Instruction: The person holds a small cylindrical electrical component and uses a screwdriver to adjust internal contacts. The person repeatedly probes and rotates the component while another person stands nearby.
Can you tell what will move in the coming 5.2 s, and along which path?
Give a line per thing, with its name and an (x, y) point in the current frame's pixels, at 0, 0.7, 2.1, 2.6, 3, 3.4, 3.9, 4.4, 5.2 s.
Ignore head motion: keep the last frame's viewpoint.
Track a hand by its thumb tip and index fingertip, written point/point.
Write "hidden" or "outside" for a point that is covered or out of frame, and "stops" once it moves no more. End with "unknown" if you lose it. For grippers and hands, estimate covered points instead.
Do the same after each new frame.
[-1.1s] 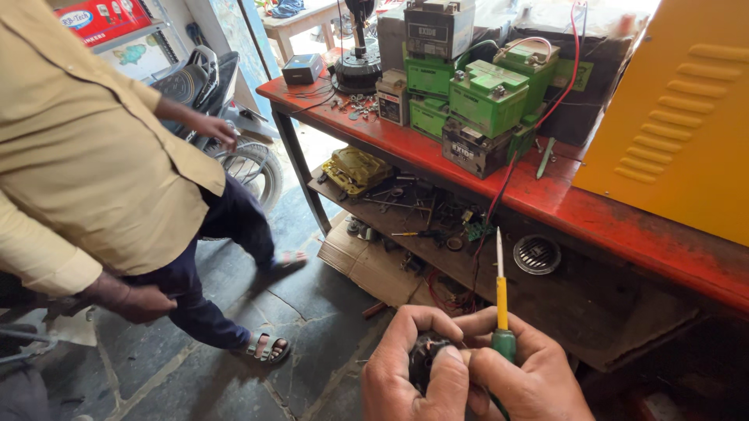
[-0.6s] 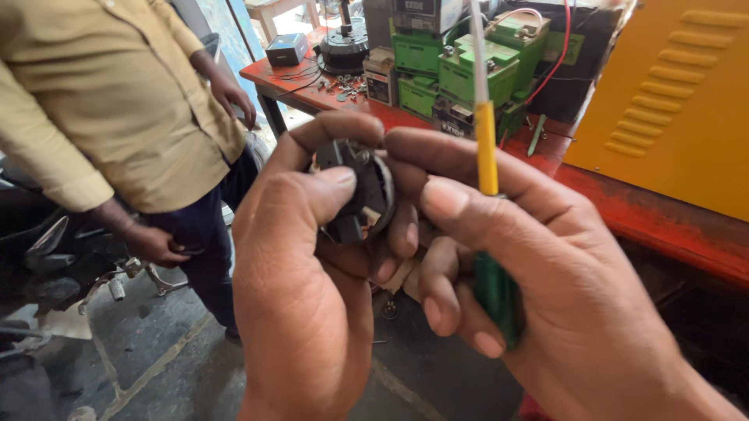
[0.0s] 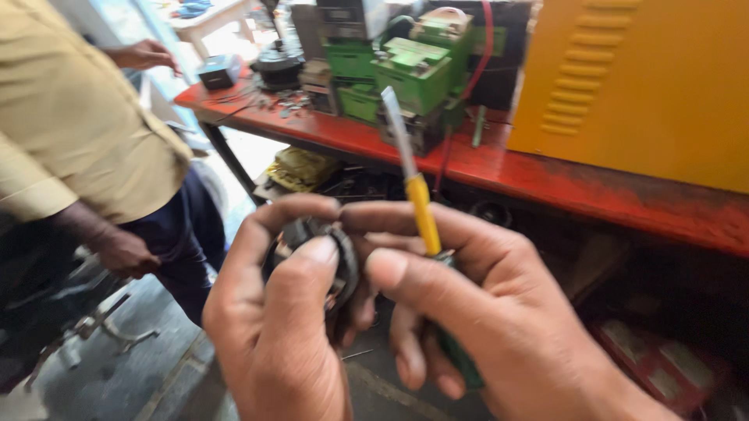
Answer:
small black cylindrical electrical component: (314, 264) (375, 274) (422, 292) (429, 290) (424, 301) (427, 305) (425, 295) (423, 293) (295, 234)
screwdriver with green and yellow handle: (428, 234) (456, 268) (475, 248) (483, 251) (469, 258) (465, 261) (477, 251) stops
left hand: (315, 249)/(326, 214) (363, 261)/(371, 245) (387, 255)/(447, 264) (391, 266)/(430, 256) (393, 278)/(428, 253) (400, 271)/(425, 259) (393, 267)/(414, 245) (400, 261)/(408, 237) (209, 220)/(280, 190)
right hand: (387, 259)/(360, 219) (412, 292)/(410, 252) (437, 286)/(439, 253) (446, 287)/(451, 263) (439, 289)/(444, 263) (429, 296)/(431, 263) (435, 295)/(447, 273) (442, 291)/(444, 269) (458, 279)/(452, 272)

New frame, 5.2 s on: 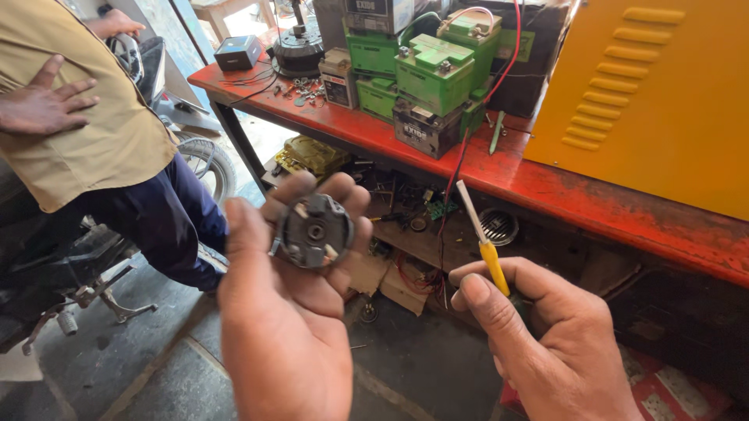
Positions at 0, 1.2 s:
small black cylindrical electrical component: (315, 232) (313, 263)
left hand: (231, 210)/(303, 186) (300, 220)/(297, 193)

